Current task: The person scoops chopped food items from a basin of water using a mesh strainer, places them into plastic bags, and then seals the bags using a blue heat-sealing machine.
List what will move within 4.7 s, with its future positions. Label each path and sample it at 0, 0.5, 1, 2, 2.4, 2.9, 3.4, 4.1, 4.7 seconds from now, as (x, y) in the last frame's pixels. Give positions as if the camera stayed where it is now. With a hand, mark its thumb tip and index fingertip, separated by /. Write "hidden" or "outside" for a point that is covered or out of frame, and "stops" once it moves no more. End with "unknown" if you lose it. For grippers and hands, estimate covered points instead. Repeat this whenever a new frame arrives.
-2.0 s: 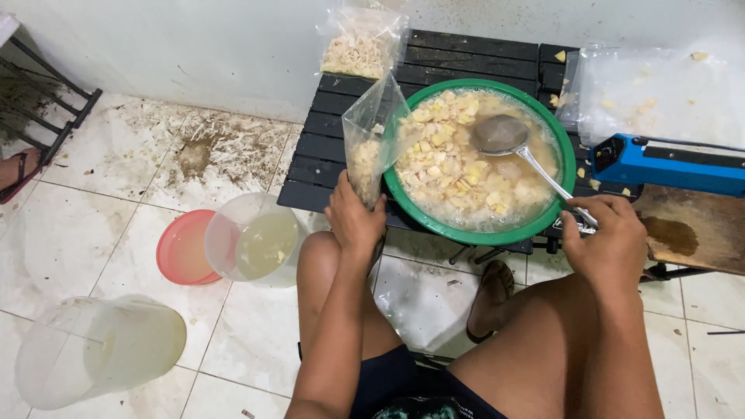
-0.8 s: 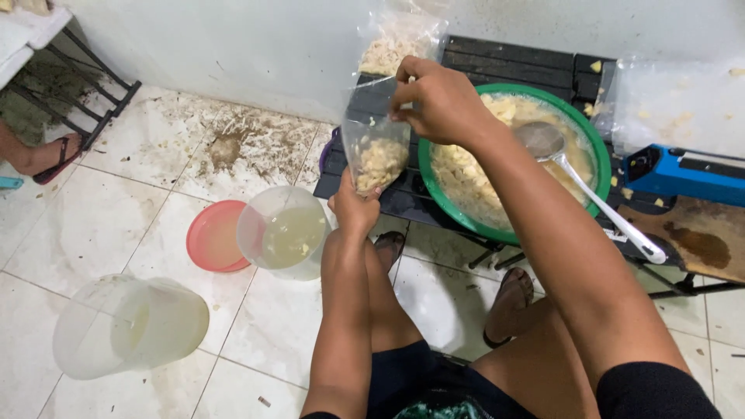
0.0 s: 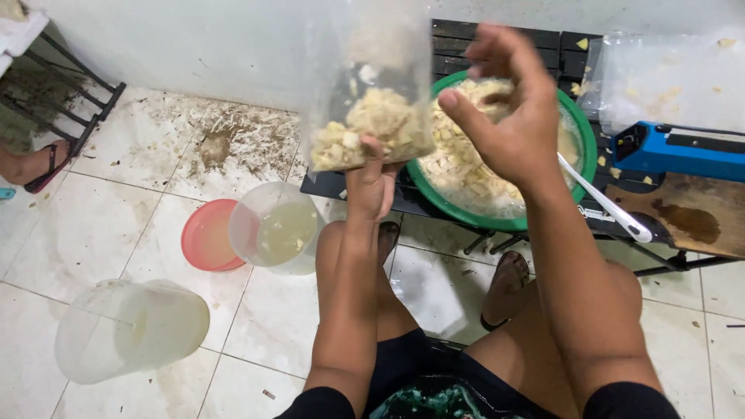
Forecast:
clear plastic bag of chopped yellow pieces: (370, 99) (478, 98) (497, 98) (443, 112) (405, 124) (400, 121) (390, 122) (378, 120) (379, 121)
metal mesh strainer with long handle: (566, 165) (566, 165) (566, 165) (566, 165) (566, 165) (566, 165) (566, 165) (566, 165) (537, 141)
left hand: (370, 136)/(375, 114) (426, 128)/(437, 93) (426, 147)/(469, 108) (371, 62)/(380, 62) (393, 78)/(402, 85) (397, 96)/(385, 107) (377, 84)/(379, 101) (344, 77)/(344, 108) (341, 76)/(347, 99)
right hand: (445, 92)/(479, 30) (548, 102)/(548, 85) (614, 87)/(607, 90) (492, 151)/(492, 156) (411, 184)/(411, 186) (405, 172)/(407, 176) (439, 150)/(447, 134) (417, 109)/(411, 118) (575, 206)/(595, 183)

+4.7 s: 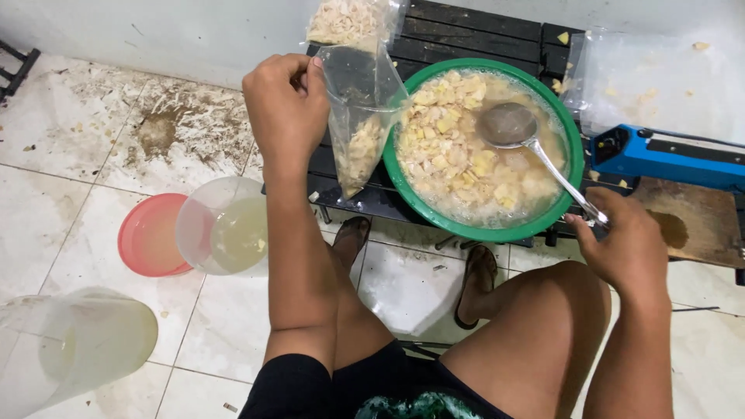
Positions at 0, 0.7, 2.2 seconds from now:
clear plastic bag of chopped yellow pieces: (360, 120) (364, 119) (341, 126)
metal mesh strainer with long handle: (538, 149) (557, 144) (400, 97)
left hand: (313, 62)/(321, 92) (314, 61)/(324, 78) (306, 64)/(314, 76)
right hand: (568, 217)/(588, 192) (582, 221)/(580, 204) (484, 106)/(465, 95)

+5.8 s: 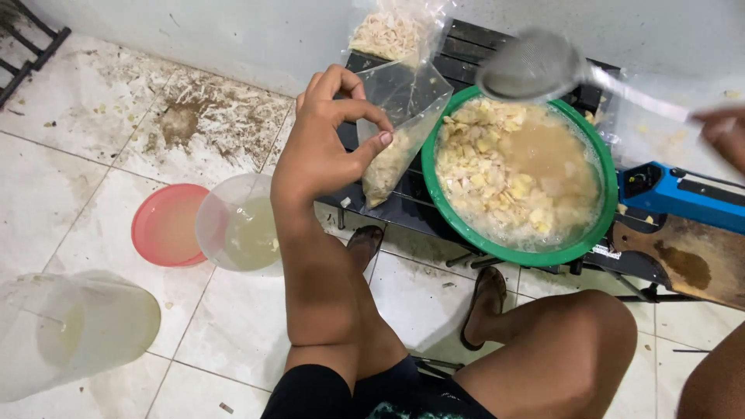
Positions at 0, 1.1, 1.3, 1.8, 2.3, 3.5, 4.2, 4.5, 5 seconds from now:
clear plastic bag of chopped yellow pieces: (398, 130) (428, 133) (439, 134) outside outside outside outside outside outside
metal mesh strainer with long handle: (596, 77) (566, 181) (574, 194) stops
blue heat sealer with hinged arm: (687, 198) (687, 198) (687, 198) (687, 198) (687, 198) (687, 198) (687, 198) (698, 196) (717, 194)
left hand: (392, 138)/(389, 136) (390, 165)/(384, 165) (391, 156)/(385, 155) (505, 140)/(482, 148) (743, 262)/(694, 252) outside/(742, 165) (719, 155)/(709, 163) (713, 154)/(700, 159) (680, 151)/(672, 156)
right hand: (693, 123)/(686, 115) (621, 265)/(639, 240) (646, 265)/(662, 249) (586, 288)/(597, 277) (683, 293)/(675, 291) outside outside unknown

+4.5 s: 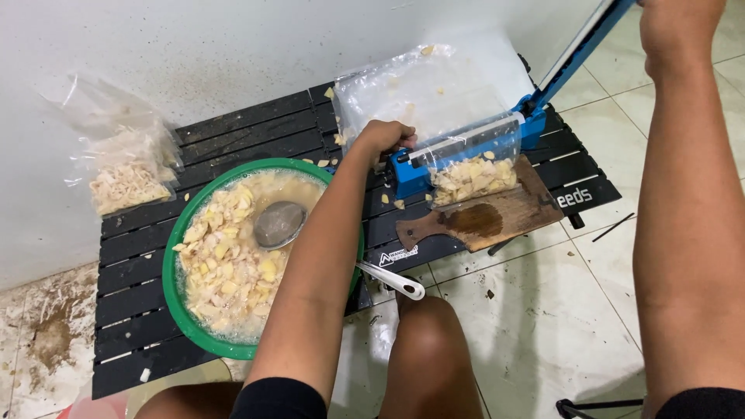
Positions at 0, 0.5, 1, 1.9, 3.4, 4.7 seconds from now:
clear plastic bag of chopped yellow pieces: (469, 161) (468, 177) (453, 178) stops
blue heat sealer with hinged arm: (472, 140) (479, 133) (479, 139) (473, 134) (470, 126) (462, 126)
left hand: (412, 132)/(411, 138) (402, 135)/(403, 140) (403, 138)/(402, 144) (402, 150)/(385, 140) (404, 143)/(409, 136) (403, 137)/(402, 134)

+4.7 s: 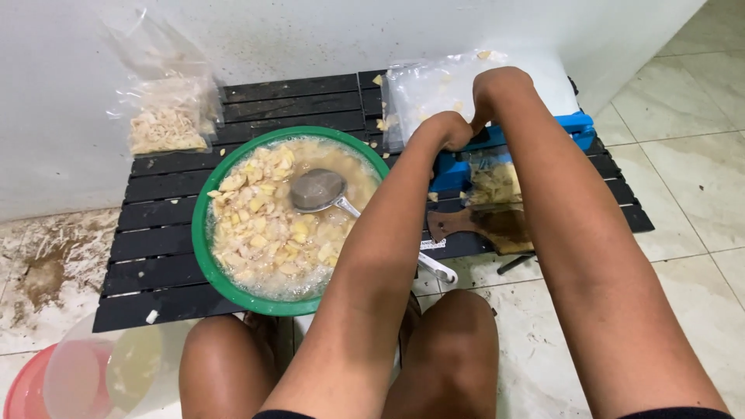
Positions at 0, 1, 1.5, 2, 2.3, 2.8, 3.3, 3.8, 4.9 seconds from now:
blue heat sealer with hinged arm: (503, 144) (518, 151) (518, 153) (517, 155) (517, 155) (516, 156) (514, 156) (513, 155) (520, 164)
left hand: (454, 140)/(456, 136) (465, 147)/(466, 141) (485, 143)/(466, 151) (477, 148)/(462, 153) (472, 148)/(462, 144) (487, 145)/(462, 161) (490, 144)/(459, 161) (484, 146)/(459, 163) (506, 159)/(465, 151)
right hand: (472, 133)/(492, 122) (483, 138)/(499, 129) (480, 141)/(498, 132) (480, 144)/(497, 132) (480, 143)/(497, 132) (479, 145)/(497, 134) (476, 147)/(496, 135) (477, 144)/(494, 133) (476, 146)/(488, 136)

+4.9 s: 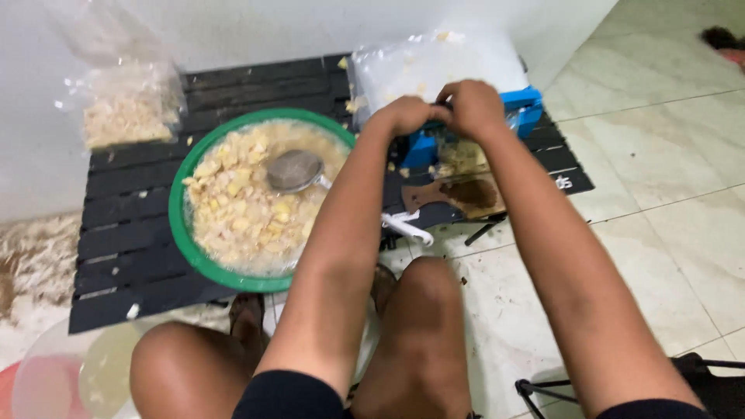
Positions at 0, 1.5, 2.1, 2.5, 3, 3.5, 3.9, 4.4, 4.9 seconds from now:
clear plastic bag of chopped yellow pieces: (466, 155) (479, 142) (481, 144) (484, 145) (500, 129) (343, 48) (228, 43) (213, 52) (211, 47)
left hand: (453, 120)/(419, 115) (431, 127)/(418, 134) (442, 130)/(427, 131) (443, 134)/(435, 125) (440, 110)/(460, 102) (277, 36)/(273, 14) (166, 33)/(160, 22) (164, 44)/(161, 47) (173, 44)/(146, 28)
right hand: (428, 111)/(438, 102) (579, 63)/(592, 58) (518, 120)/(517, 122) (533, 128)/(532, 130) (554, 119)/(562, 95) (417, 11)/(408, 29) (280, 3)/(289, 28) (261, 30)/(263, 43) (259, 31)/(260, 37)

